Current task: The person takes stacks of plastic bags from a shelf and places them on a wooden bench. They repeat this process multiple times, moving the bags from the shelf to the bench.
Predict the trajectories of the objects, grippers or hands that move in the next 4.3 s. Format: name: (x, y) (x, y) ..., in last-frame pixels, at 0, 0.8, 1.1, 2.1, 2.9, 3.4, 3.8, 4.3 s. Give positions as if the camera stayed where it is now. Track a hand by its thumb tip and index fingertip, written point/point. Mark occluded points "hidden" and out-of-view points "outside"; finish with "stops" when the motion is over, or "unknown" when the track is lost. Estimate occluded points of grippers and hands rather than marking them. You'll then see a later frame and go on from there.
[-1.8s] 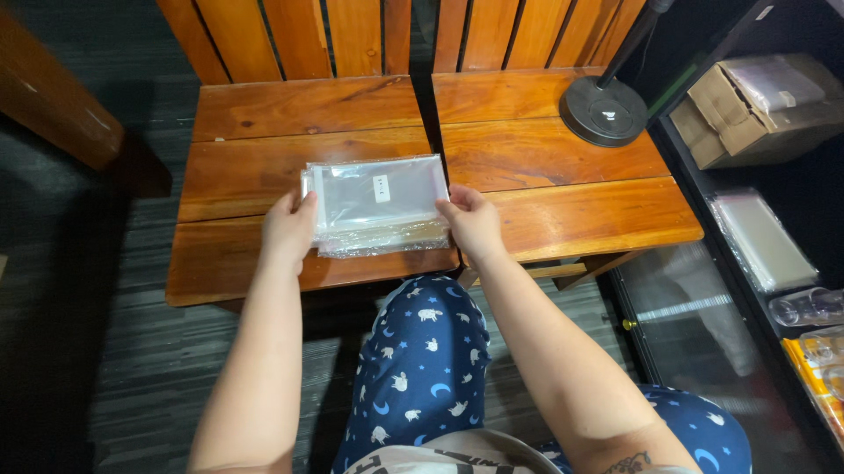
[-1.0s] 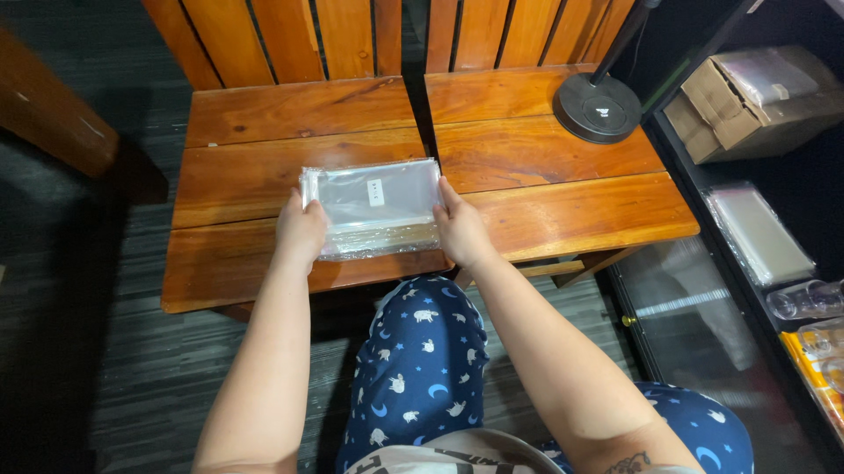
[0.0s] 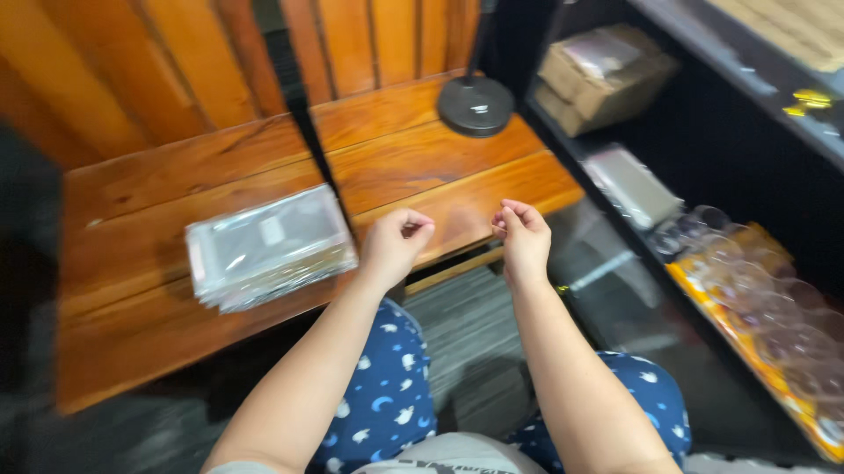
plain clear plastic bag pack: (633, 186) (633, 186) (633, 186) (639, 185) (628, 191) (623, 184) (614, 174) (518, 152)
left hand: (432, 230)/(429, 223) (577, 184)/(576, 180) (584, 169)/(584, 162) (598, 160)/(590, 162) (589, 165)/(580, 171) (585, 161)/(581, 159) (571, 155)/(563, 152) (467, 148)/(456, 143)
right hand: (505, 209)/(503, 202) (628, 221)/(632, 219) (631, 220)/(655, 228) (638, 228)/(641, 229) (623, 236)/(630, 239) (623, 228)/(628, 231) (623, 221)/(629, 223) (543, 200)/(551, 198)

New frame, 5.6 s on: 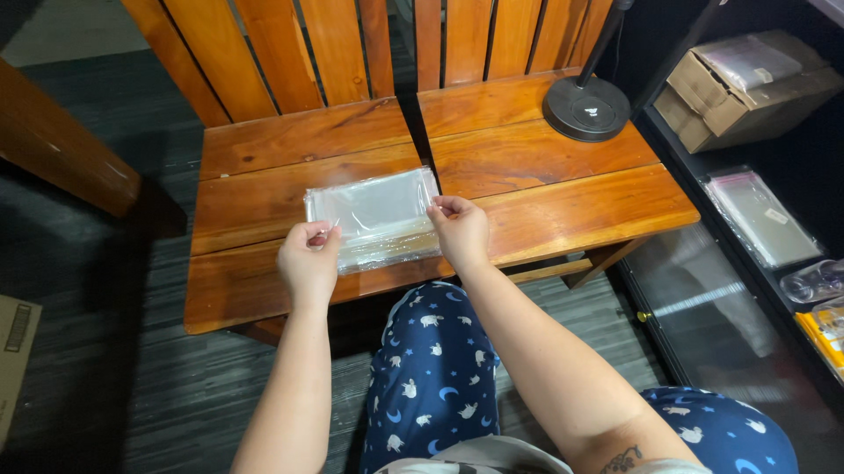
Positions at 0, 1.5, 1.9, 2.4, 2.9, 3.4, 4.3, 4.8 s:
clear bag pack with pink strip: (761, 217) (761, 217) (761, 217) (761, 217) (761, 217) (761, 226) (749, 225) (742, 225)
left hand: (341, 229)/(328, 226) (327, 230)/(311, 221) (370, 203)/(354, 188) (550, 194)/(549, 188) (681, 207)/(682, 202) (735, 199)/(736, 182) (727, 196)/(720, 183) (729, 195)/(714, 181)
right hand: (428, 210)/(433, 203) (435, 222)/(436, 206) (525, 213)/(525, 203) (666, 248)/(669, 239) (736, 273)/(757, 268) (732, 265)/(783, 264) (753, 263)/(763, 270) (744, 255)/(737, 263)

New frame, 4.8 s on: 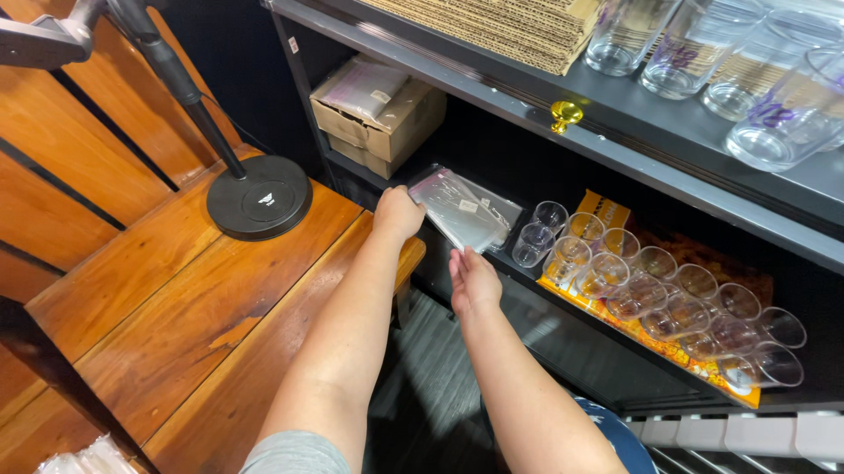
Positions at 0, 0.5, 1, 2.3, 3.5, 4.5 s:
clear bag pack with pink strip: (458, 209) (454, 215) (442, 213) (118, 404) outside (89, 466)
left hand: (422, 205)/(407, 194) (412, 197)/(402, 188) (397, 202)/(382, 189) outside outside outside
right hand: (468, 246)/(470, 251) (466, 255)/(473, 254) (460, 268)/(469, 264) (186, 445)/(191, 426) outside/(99, 473) outside

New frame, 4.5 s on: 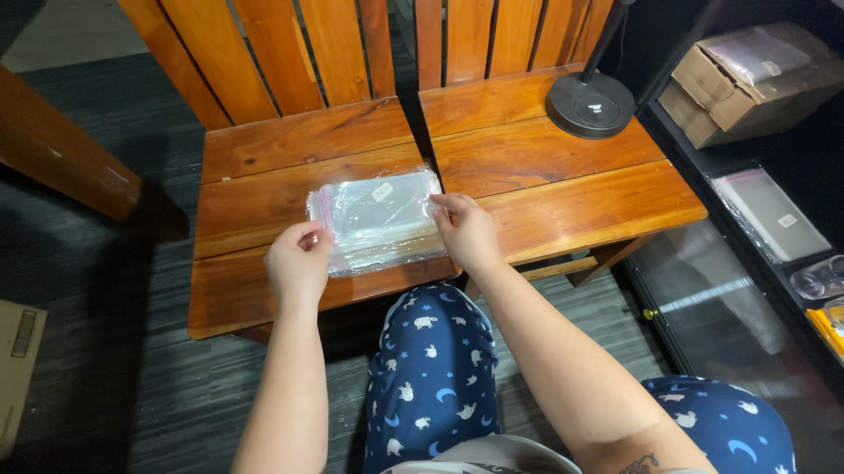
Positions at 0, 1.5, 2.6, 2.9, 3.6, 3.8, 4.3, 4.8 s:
clear bag pack with pink strip: (378, 207) (352, 215) stops
clear bag pack with pink strip: (770, 215) (770, 215) (768, 212) (760, 212) (753, 214) (752, 214) (742, 205) (648, 176)
left hand: (331, 237)/(320, 227) (737, 195)/(718, 189) (721, 181)/(711, 176) (731, 172)/(709, 168) (722, 175)/(711, 177) (721, 175)/(713, 174) (713, 166)/(705, 163) (608, 159)/(593, 153)
right hand: (436, 214)/(430, 199) (731, 261)/(758, 258) (754, 261)/(772, 261) (761, 264)/(761, 262) (757, 257)/(750, 261) (753, 257)/(747, 260) (739, 257)/(739, 259) (676, 237)/(676, 238)

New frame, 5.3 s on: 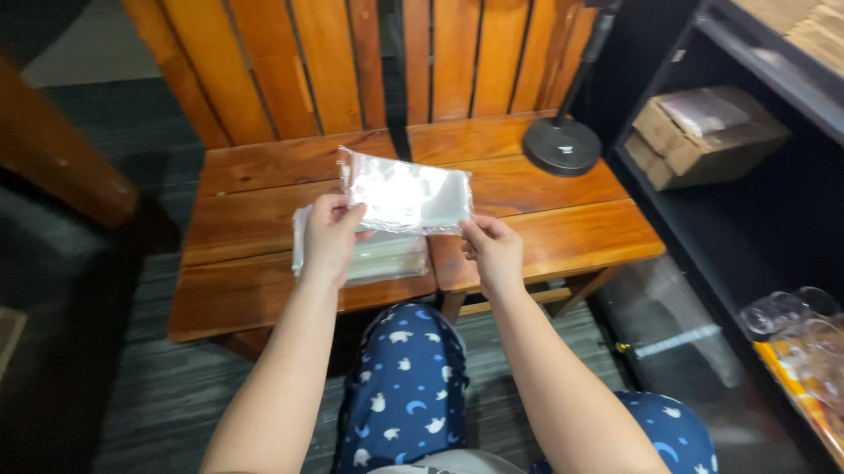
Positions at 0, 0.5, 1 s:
clear bag pack with pink strip: (406, 195) (357, 214) (359, 219)
left hand: (363, 203)/(351, 199) (317, 231)/(307, 232) (307, 242)/(296, 242)
right hand: (462, 221)/(466, 219) (414, 229)/(416, 229) (415, 232)/(415, 212)

